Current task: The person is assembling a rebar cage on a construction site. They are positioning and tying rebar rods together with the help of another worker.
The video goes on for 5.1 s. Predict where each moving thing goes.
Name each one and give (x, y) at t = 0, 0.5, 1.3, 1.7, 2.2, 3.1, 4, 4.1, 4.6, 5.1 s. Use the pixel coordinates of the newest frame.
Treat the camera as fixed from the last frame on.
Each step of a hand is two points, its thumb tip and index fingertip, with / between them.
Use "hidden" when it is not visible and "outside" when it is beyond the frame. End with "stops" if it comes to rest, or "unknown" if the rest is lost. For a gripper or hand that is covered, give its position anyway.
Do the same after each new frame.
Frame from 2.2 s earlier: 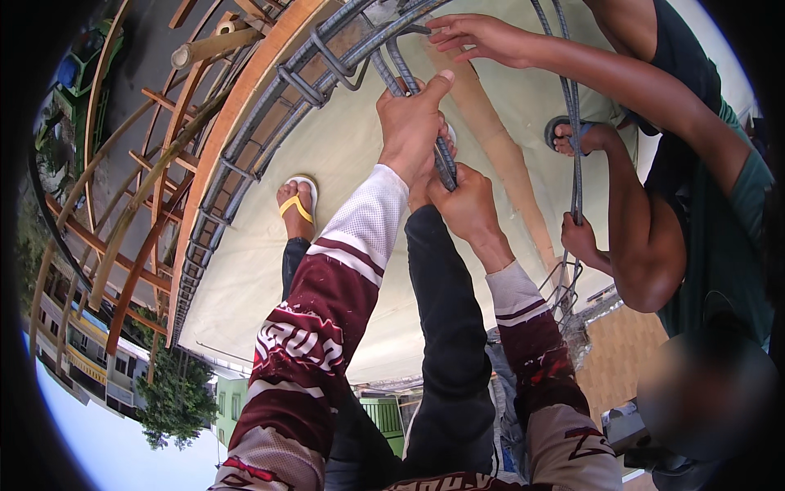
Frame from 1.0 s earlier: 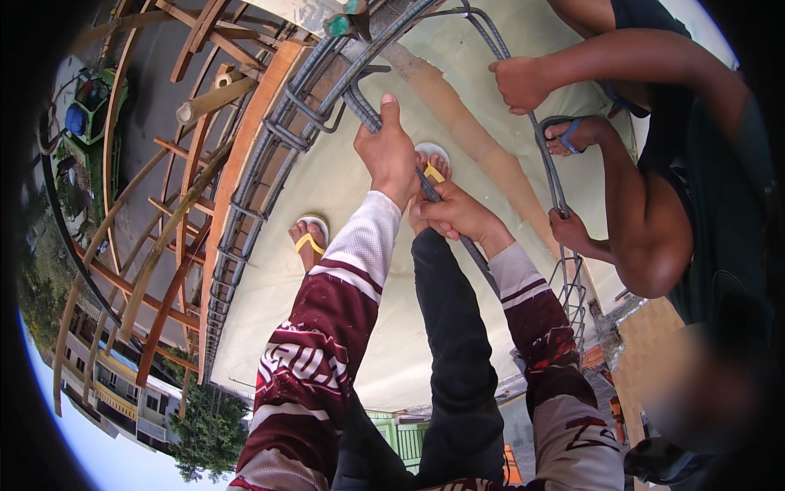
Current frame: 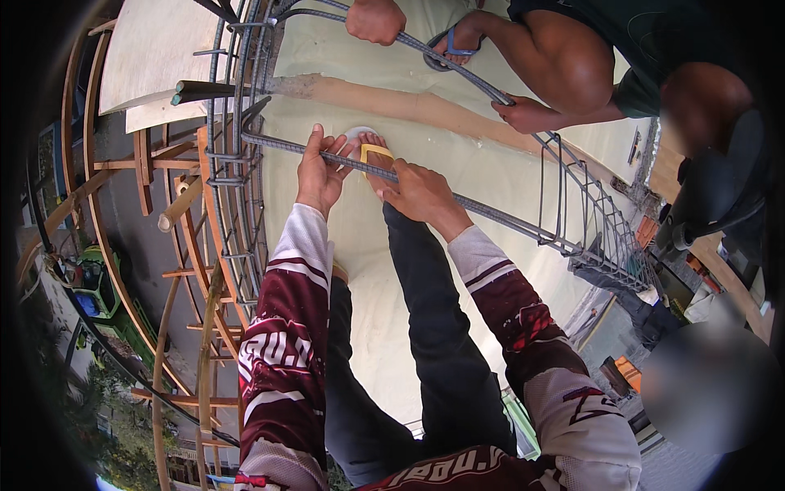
rebar cage with hooked steel rods: (460, 200) (476, 201) (466, 225) (457, 214) (461, 184) (442, 150) (441, 143) (443, 142) (440, 132) (428, 156)
left hand: (317, 126)/(330, 142) (305, 116)/(313, 130) (259, 137)/(273, 150) (286, 139)/(294, 151) (289, 119)/(305, 132) (318, 110)/(331, 123) (335, 109)/(350, 119) (334, 106)/(350, 116) (341, 108)/(353, 111) (335, 120)/(346, 125)
right hand: (385, 193)/(397, 171) (472, 298)/(479, 283) (515, 234)/(510, 226) (562, 178)/(542, 148) (583, 146)/(574, 136) (527, 168)/(517, 169) (527, 173)/(521, 171) (532, 174)/(522, 174) stops

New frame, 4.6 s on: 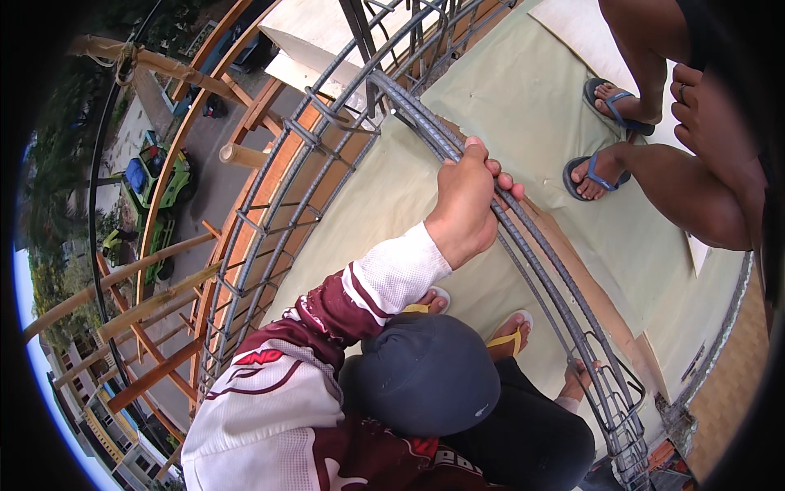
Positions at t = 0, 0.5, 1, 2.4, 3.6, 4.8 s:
rebar cage with hooked steel rods: (546, 264) (524, 282) (503, 314) (507, 322) (500, 301) (522, 281)
left hand: (477, 142)/(489, 154) (465, 146)/(474, 160) (459, 153)/(451, 175) (437, 166)/(431, 187) (442, 175)/(436, 195) (458, 175)/(458, 187)
right hand: (604, 364)/(590, 361) (606, 363)/(590, 361) (607, 359)/(593, 359) (540, 268)/(545, 247) (527, 261)/(540, 242) (429, 145)/(407, 112)

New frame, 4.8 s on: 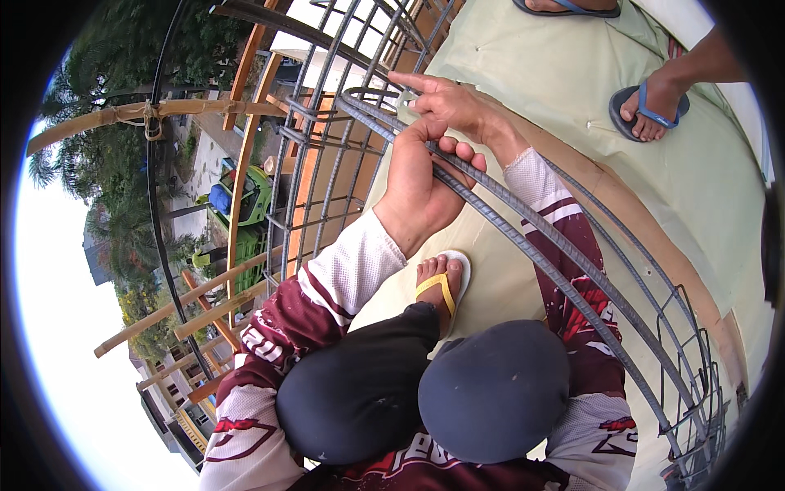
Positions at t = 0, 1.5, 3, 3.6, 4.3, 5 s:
rebar cage with hooked steel rods: (546, 233) (527, 192) (486, 155) (510, 160) (515, 166) (497, 186)
left hand: (438, 124)/(440, 137) (481, 110)/(485, 125) (380, 65)/(395, 76) (389, 56)/(406, 51) (391, 69)/(405, 66) (385, 100)/(396, 88)
right hand: (416, 105)/(395, 81) (535, 237)/(553, 215) (540, 219)/(569, 232) (553, 207)/(591, 219) (550, 206)/(583, 216) (521, 217)/(550, 241)

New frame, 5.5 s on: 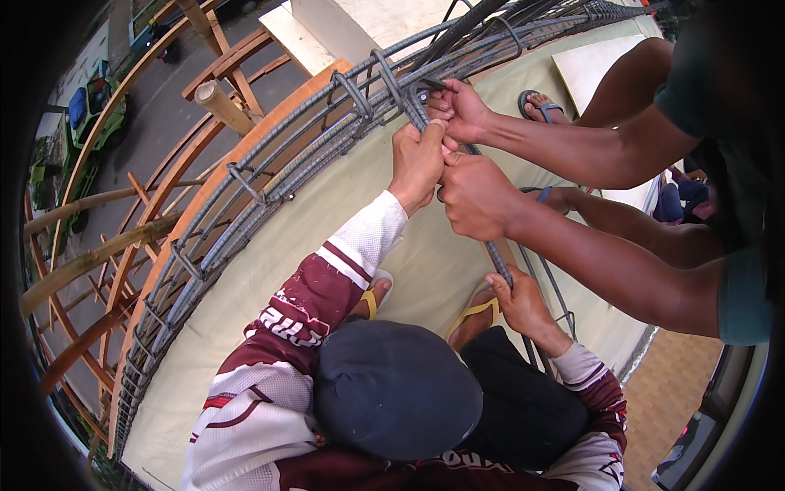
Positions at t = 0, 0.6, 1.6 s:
rebar cage with hooked steel rods: (495, 255) (494, 256) (496, 222)
left hand: (441, 123)/(447, 132) (438, 124)/(448, 136) (455, 111)/(450, 134)
right hand: (488, 277)/(498, 287) (486, 280)/(501, 292) (523, 263)/(510, 273)

